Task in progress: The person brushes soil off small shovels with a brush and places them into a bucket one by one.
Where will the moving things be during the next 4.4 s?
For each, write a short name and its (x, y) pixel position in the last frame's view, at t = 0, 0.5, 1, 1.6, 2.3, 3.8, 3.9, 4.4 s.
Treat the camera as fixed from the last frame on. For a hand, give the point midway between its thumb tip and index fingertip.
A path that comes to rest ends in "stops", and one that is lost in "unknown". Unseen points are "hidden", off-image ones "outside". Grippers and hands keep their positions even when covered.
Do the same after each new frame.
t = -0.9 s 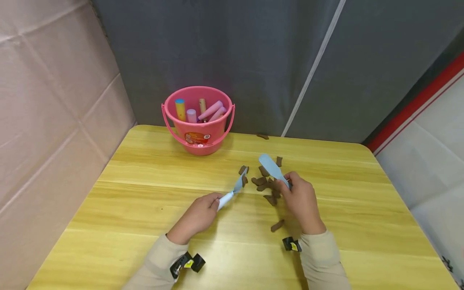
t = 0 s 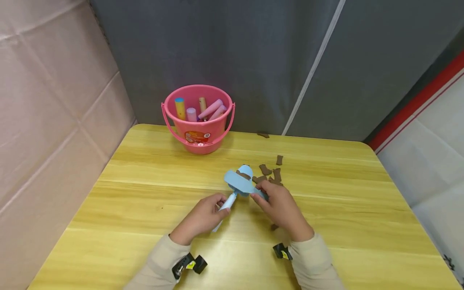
light blue brush: (244, 184) (259, 176) (251, 181) (257, 176) (266, 169) (249, 187) (247, 188) (284, 171)
right hand: (255, 195) (266, 189) (261, 192) (266, 190) (274, 183) (261, 195) (258, 199) (289, 183)

